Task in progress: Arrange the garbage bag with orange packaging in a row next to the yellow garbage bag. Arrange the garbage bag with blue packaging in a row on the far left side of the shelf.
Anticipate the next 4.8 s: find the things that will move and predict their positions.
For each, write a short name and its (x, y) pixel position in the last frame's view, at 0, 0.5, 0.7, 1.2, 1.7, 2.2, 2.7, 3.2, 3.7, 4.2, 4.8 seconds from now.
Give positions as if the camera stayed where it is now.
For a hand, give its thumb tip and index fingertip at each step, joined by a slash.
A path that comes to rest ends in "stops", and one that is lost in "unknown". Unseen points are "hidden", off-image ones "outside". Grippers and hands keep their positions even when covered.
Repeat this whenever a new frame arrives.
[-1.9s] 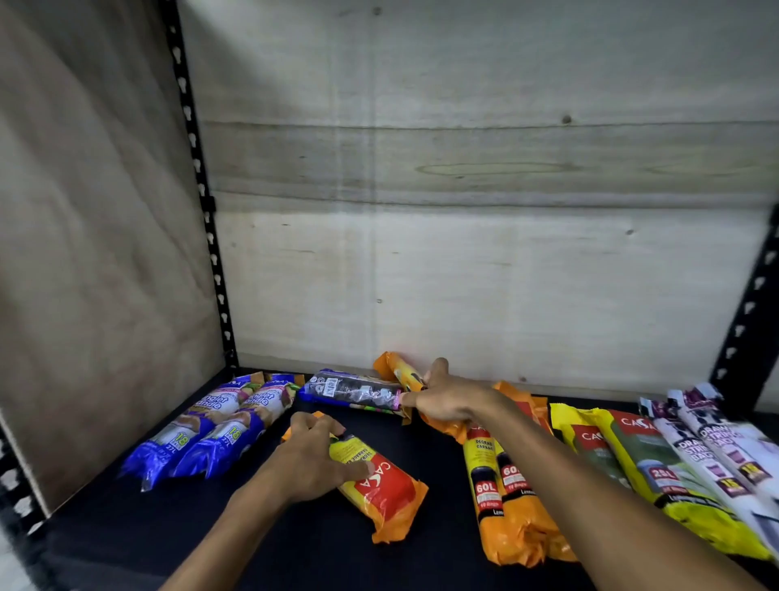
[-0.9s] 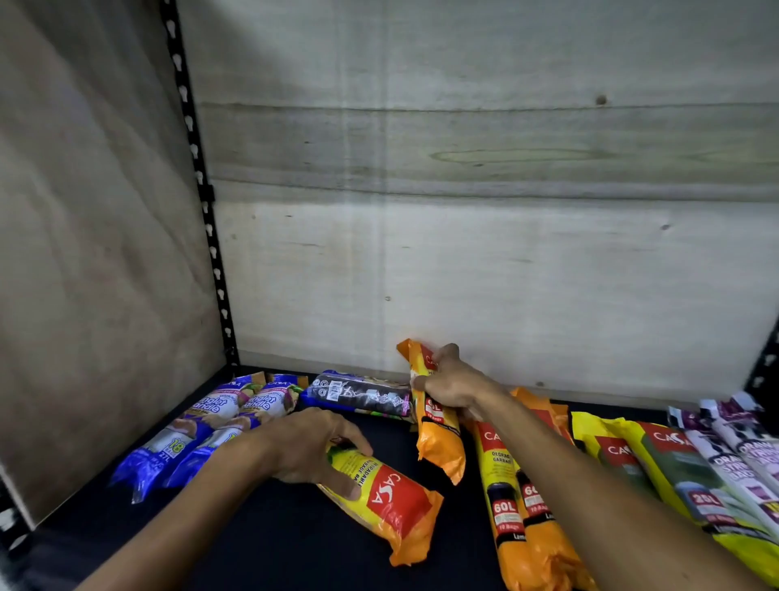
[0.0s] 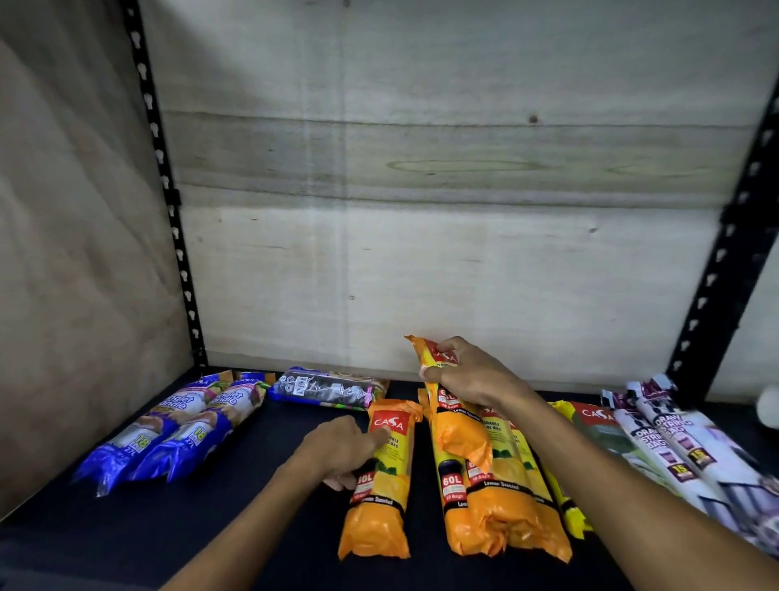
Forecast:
orange garbage bag pack: (382, 478) (394, 478) (393, 472) (389, 468) (391, 467) (396, 471) stops
orange garbage bag pack: (452, 403) (434, 440) (436, 456) (433, 463) (433, 463) (440, 464) stops
blue garbage bag pack: (329, 389) (329, 389) (329, 389) (329, 389) (329, 389) (329, 389) (329, 389) (320, 386) (322, 382) (341, 327) (356, 370)
blue garbage bag pack: (204, 429) (204, 429) (204, 429) (204, 429) (204, 429) (204, 429) (204, 429) (210, 419) (213, 421) (218, 424) (235, 431)
left hand: (391, 428)/(365, 452) (389, 436)/(388, 441) (389, 431)/(385, 432) (393, 423)/(392, 427) (412, 408)/(403, 421) (427, 429)/(399, 411) (307, 380)/(293, 376) (234, 393)/(225, 390) (231, 401)/(220, 389) (232, 407)/(222, 397) (251, 414)/(239, 407)
right hand: (417, 370)/(437, 345) (404, 401)/(427, 375) (403, 419)/(428, 386) (452, 388)/(472, 380) (469, 396)/(493, 389) (461, 404)/(492, 393) (382, 382)/(396, 352) (328, 407)/(326, 367) (330, 401)/(323, 369) (340, 324)/(328, 318) (361, 388)/(335, 350)

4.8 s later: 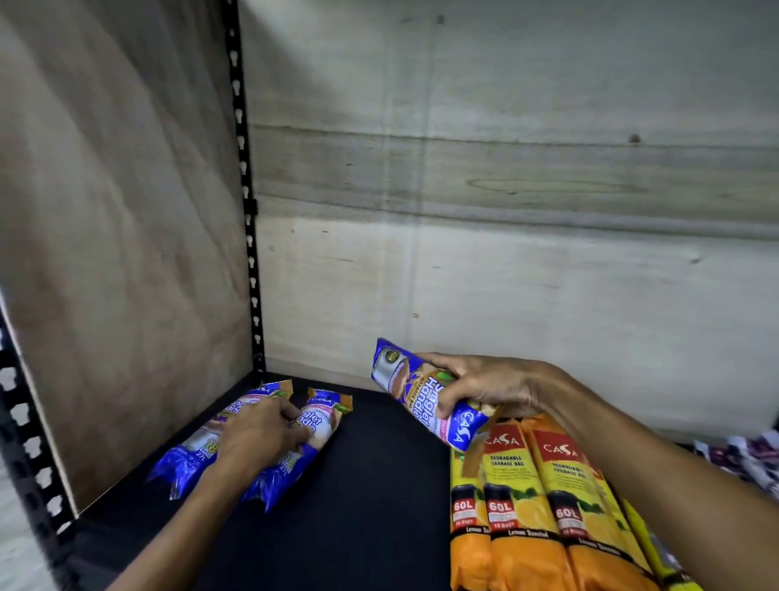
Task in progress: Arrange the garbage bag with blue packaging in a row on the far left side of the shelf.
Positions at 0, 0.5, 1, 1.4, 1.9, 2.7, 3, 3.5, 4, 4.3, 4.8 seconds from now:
blue garbage bag pack: (430, 396) (434, 381) (414, 423) (414, 466) (411, 469) (426, 486) (426, 490) (438, 490) stops
blue garbage bag pack: (299, 446) (298, 446) (307, 445) (333, 451) (351, 456) (378, 468) (377, 470) (353, 506) stops
blue garbage bag pack: (217, 435) (217, 435) (217, 435) (217, 435) (217, 435) (217, 435) (217, 435) (227, 431) (335, 428) (405, 451) (406, 470)
left hand: (313, 428)/(301, 419) (314, 427)/(300, 414) (321, 431)/(310, 414) (344, 432)/(330, 418) (361, 433)/(353, 425) (389, 451)/(378, 436) (386, 444)/(375, 437) (262, 430)/(240, 396) (355, 426)/(336, 389) (426, 441)/(398, 395) (415, 431)/(403, 410)
right hand: (436, 416)/(405, 371) (447, 385)/(442, 347) (415, 363)/(425, 366) (411, 400)/(420, 408) (421, 423)/(432, 393) (433, 442)/(427, 423) (432, 440)/(428, 421) (449, 436)/(454, 411) (457, 430)/(455, 413) (461, 429)/(457, 413) (460, 429)/(462, 413)

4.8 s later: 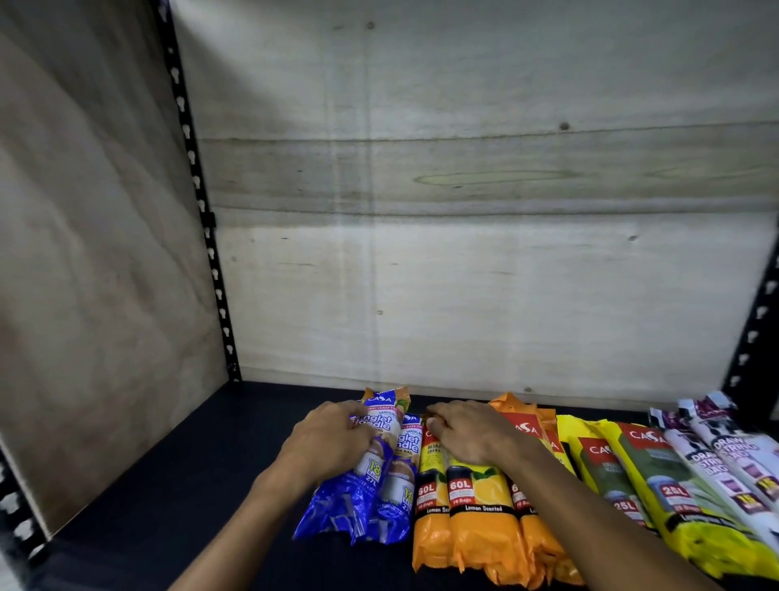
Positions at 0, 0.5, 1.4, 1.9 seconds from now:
left hand: (376, 424)/(368, 405) (368, 413)/(371, 394) (367, 408)/(372, 393) (357, 415)/(356, 397)
right hand: (425, 418)/(429, 403) (394, 409)/(402, 386) (375, 431)/(391, 399) (384, 451)/(395, 424)

